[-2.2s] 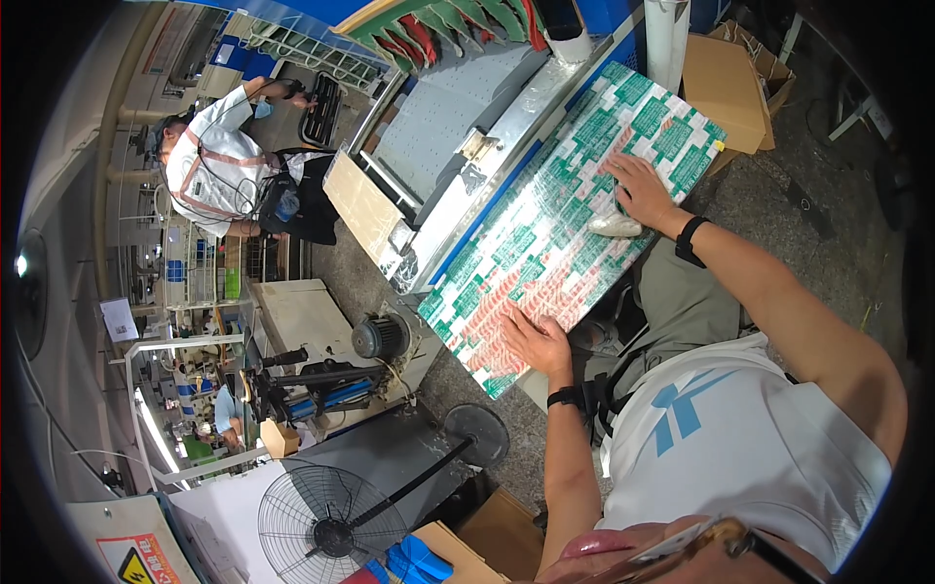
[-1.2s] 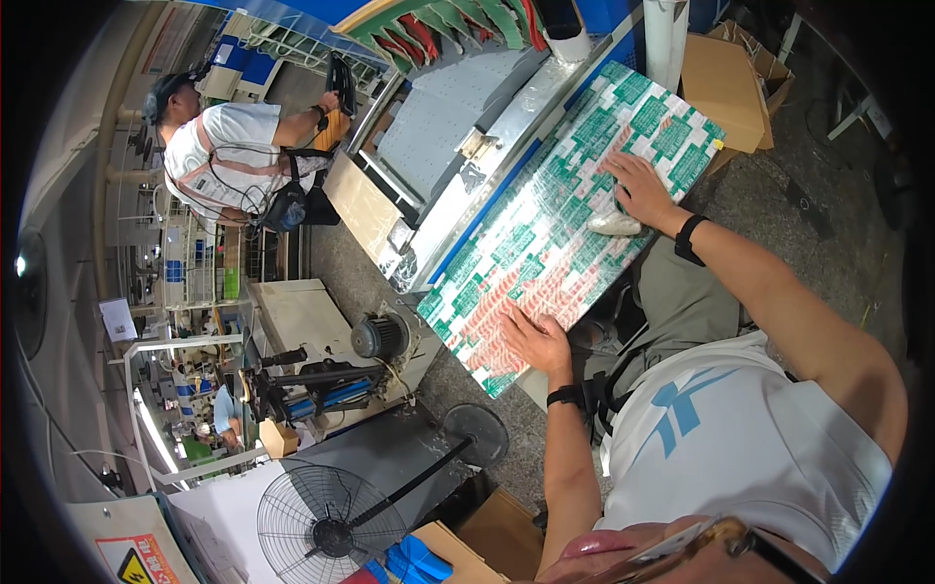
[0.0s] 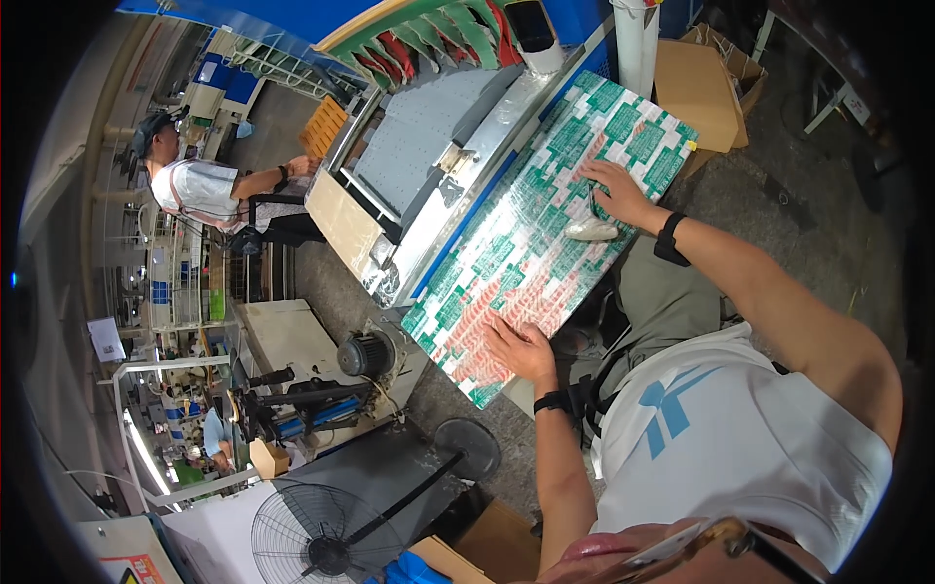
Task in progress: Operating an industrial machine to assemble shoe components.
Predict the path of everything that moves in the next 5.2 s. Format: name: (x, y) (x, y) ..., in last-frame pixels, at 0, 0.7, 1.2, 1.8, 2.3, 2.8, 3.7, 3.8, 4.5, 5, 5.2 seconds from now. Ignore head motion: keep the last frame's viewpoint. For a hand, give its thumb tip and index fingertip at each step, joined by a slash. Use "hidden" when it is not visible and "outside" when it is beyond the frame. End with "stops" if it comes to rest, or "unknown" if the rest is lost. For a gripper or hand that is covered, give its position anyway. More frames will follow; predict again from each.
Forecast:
pair of brown shoes with white lining: hidden hidden hidden hidden hidden hidden (350, 139) (330, 166) (351, 232) stops
small white cloth wad: (592, 229) (592, 229) (592, 229) (592, 229) (592, 229) (592, 229) (592, 229) (592, 229) (592, 229) (574, 222) (571, 220)
left hand: (526, 326)/(494, 316) (525, 325)/(492, 314) (529, 325)/(503, 319) (529, 329)/(502, 321) (522, 334)/(499, 326) (476, 330)/(448, 324) (491, 319)/(459, 316) (490, 317)/(458, 314) (482, 314)/(454, 312) (471, 317)/(446, 316) (468, 317)/(442, 316)
right hand: (599, 191)/(583, 174) (712, 354)/outside unknown

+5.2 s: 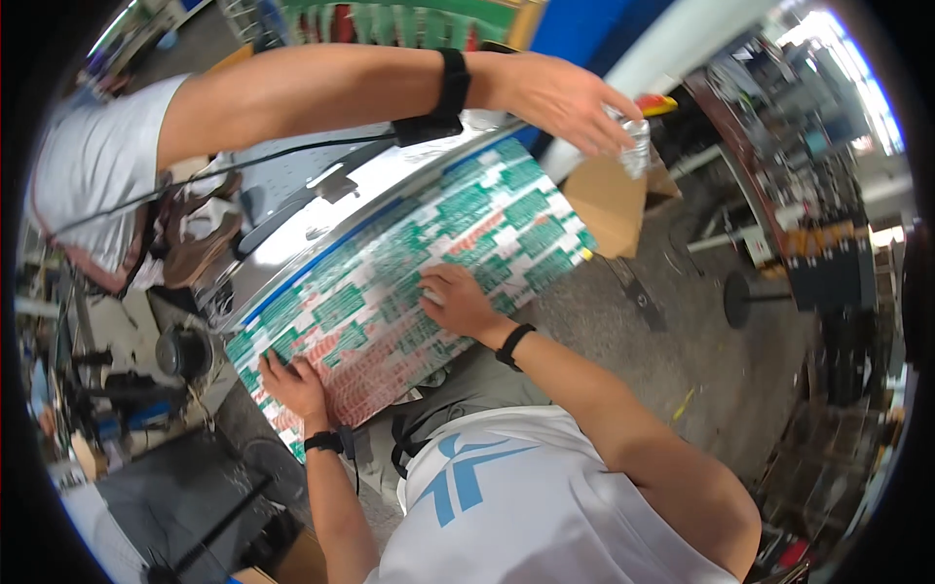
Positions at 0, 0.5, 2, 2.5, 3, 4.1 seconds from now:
brown shoe with white lining: hidden hidden hidden (444, 67) (403, 86) (209, 251)
left hand: (296, 359)/(269, 350) (291, 360)/(266, 351) (270, 344)/(245, 340) stops
right hand: (425, 300)/(426, 286) (421, 300)/(423, 286) (368, 136)/(369, 115) (455, 47)/(474, 45) (427, 86)/(442, 77) (416, 17)/(434, 17)

